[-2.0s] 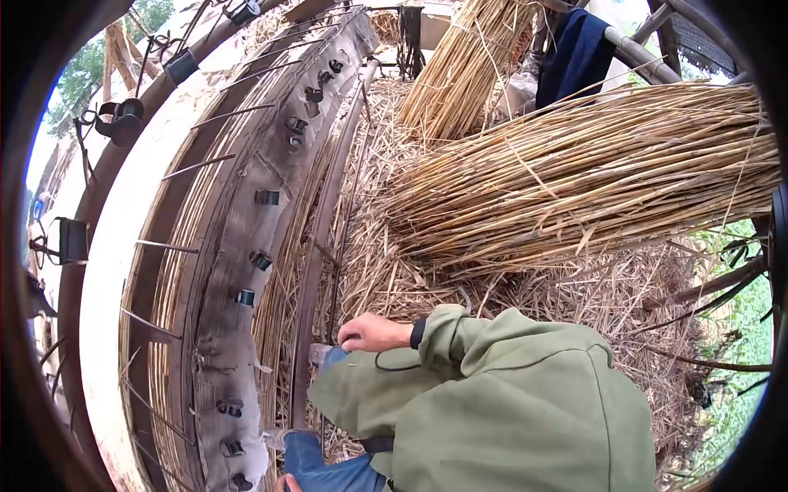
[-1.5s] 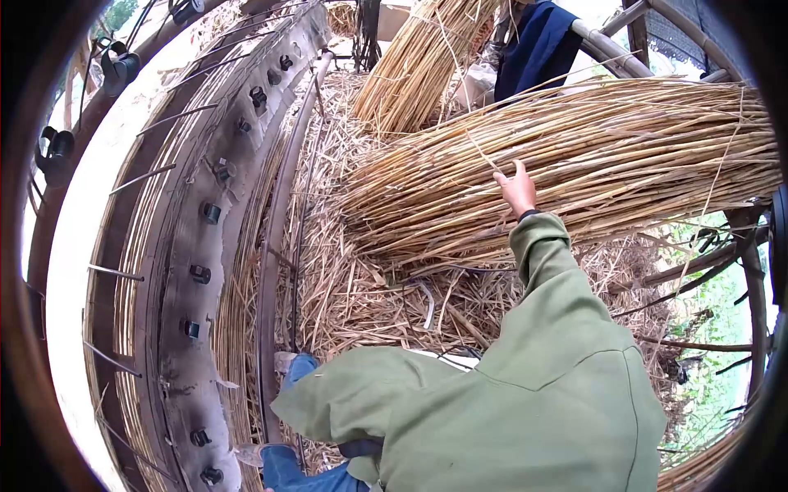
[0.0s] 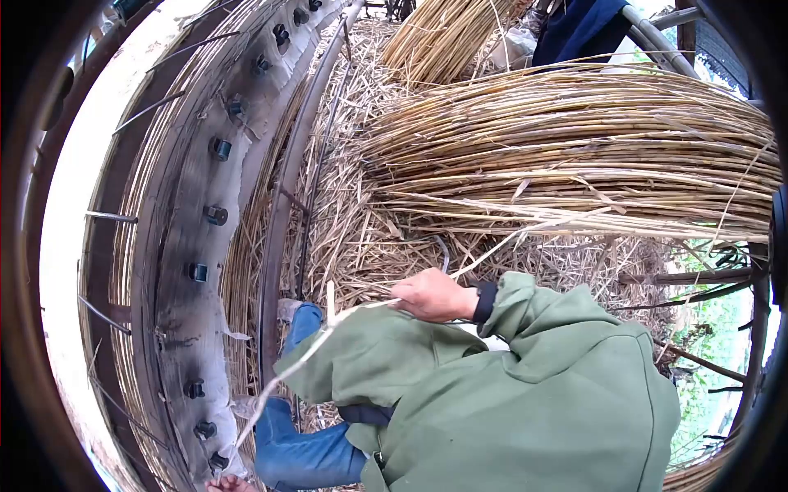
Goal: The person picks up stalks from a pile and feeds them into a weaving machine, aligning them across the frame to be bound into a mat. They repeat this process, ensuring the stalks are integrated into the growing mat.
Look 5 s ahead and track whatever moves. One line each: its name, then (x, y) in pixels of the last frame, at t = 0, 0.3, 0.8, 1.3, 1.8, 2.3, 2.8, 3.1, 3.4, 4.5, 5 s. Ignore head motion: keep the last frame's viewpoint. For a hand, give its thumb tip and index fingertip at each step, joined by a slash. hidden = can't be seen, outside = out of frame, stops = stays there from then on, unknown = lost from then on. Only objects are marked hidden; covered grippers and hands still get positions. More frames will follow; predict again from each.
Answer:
thin bent reed stalk: (396, 301) (354, 334) (376, 350) (229, 385) (235, 392) hidden hidden hidden hidden hidden hidden
small bunch of reed stalks: hidden hidden hidden hidden hidden hidden hidden hidden (528, 102) outside outside
left hand: (222, 477)/(207, 477) (243, 434)/(246, 423) (230, 443)/(233, 435) (237, 484)/(234, 471) (233, 442)/(233, 420) (243, 447)/(237, 438) (267, 445)/(254, 440) (269, 450)/(254, 444) (268, 453)/(258, 449) outside outside
right hand: (395, 308)/(406, 301) (245, 481)/(244, 468) (391, 351)/(392, 335) (223, 473)/(222, 463) (268, 449)/(233, 428) (549, 281)/(549, 275) (491, 192)/(505, 192) (579, 149)/(581, 148) (462, 114)/(454, 124) outside outside

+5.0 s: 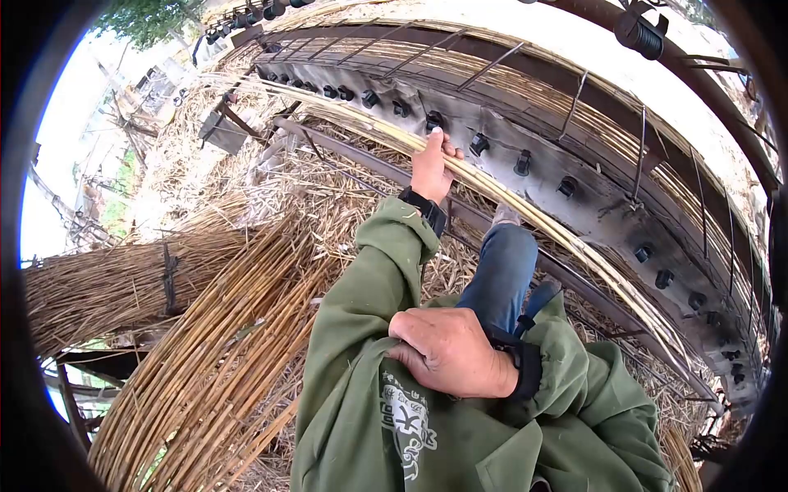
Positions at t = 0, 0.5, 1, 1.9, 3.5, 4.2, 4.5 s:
small bunch of reed stalks: (458, 170) (460, 168) (457, 156) (484, 217) hidden hidden (633, 324)
left hand: (438, 130)/(445, 140) (447, 131)/(455, 142) (457, 129)/(465, 142) (505, 208)/(509, 207) unknown
right hand: (386, 353)/(406, 334) (400, 349)/(410, 329) (386, 344)/(393, 329) (563, 249)/(565, 241) unknown

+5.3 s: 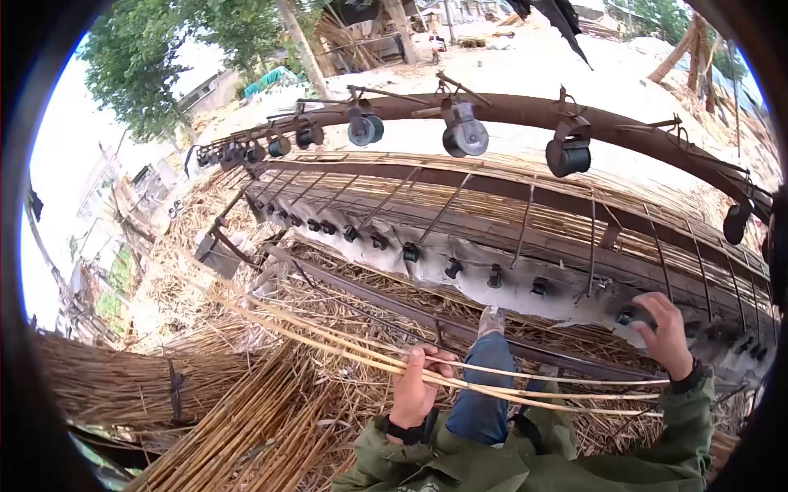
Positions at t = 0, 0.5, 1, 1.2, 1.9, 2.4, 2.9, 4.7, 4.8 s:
small bunch of reed stalks: (425, 371) (517, 391) (549, 397) (558, 397) (421, 335) (424, 316) (443, 303) (480, 368) (478, 371)
left hand: (412, 351)/(430, 352) (470, 352)/(473, 333) (431, 351)/(421, 324) (444, 348)/(441, 326) (413, 311)/(420, 304) (419, 288)/(427, 285) (436, 274)/(447, 276) (428, 329)/(438, 325) unknown
right hand: (636, 328)/(641, 300) (562, 385)/(565, 378) (580, 381)/(583, 377) (582, 380)/(586, 374) (579, 376)/(579, 367) (599, 376)/(599, 369) (674, 400)/(677, 391) unknown

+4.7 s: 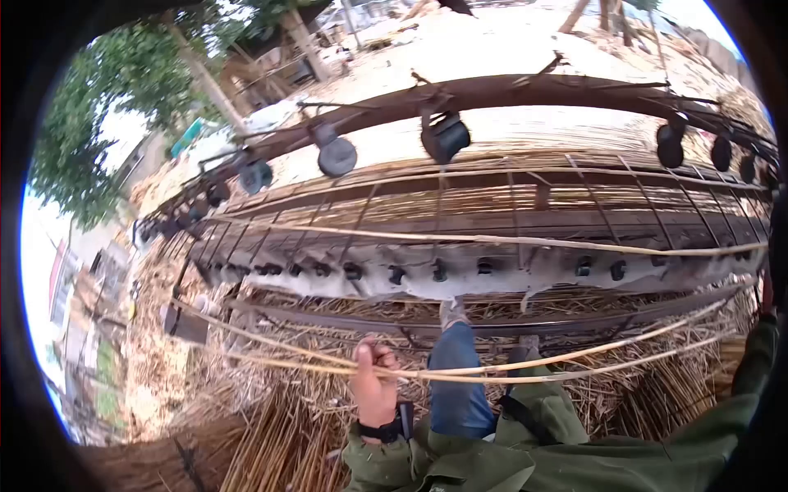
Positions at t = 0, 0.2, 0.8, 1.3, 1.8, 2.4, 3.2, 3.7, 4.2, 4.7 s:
small bunch of reed stalks: (425, 373) (423, 376) (418, 389) (414, 399) (387, 421) (387, 402) hidden hidden hidden (390, 403)
single reed stalk: (480, 239) (475, 235) (452, 217) (424, 196) hidden hidden hidden hidden hidden hidden

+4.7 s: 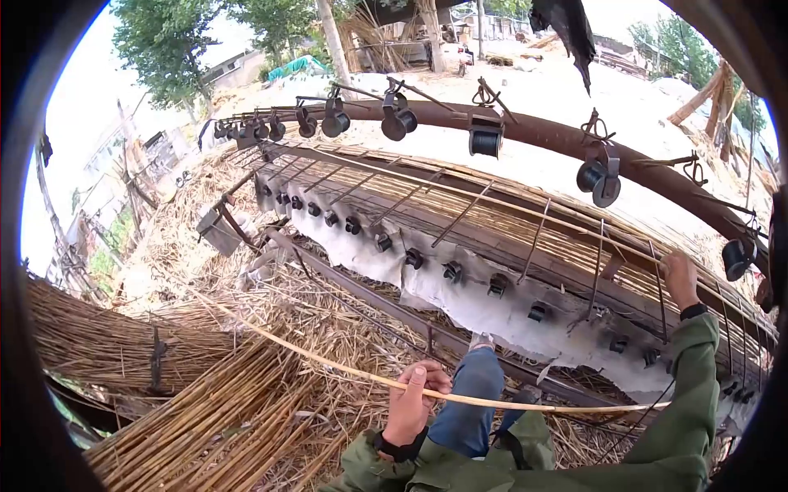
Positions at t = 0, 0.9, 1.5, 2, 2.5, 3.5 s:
small bunch of reed stalks: (431, 394) (690, 345) (678, 381) (629, 382) (680, 401) (512, 374)
single reed stalk: (529, 212) (568, 239) stops
left hand: (419, 367)/(436, 366) (486, 381)/(489, 386) (560, 401)/(564, 400) (575, 364)/(583, 365) (457, 338)/(469, 346) (434, 332)/(441, 336)
right hand: (666, 267)/(668, 266) (702, 350)/(688, 342) unknown

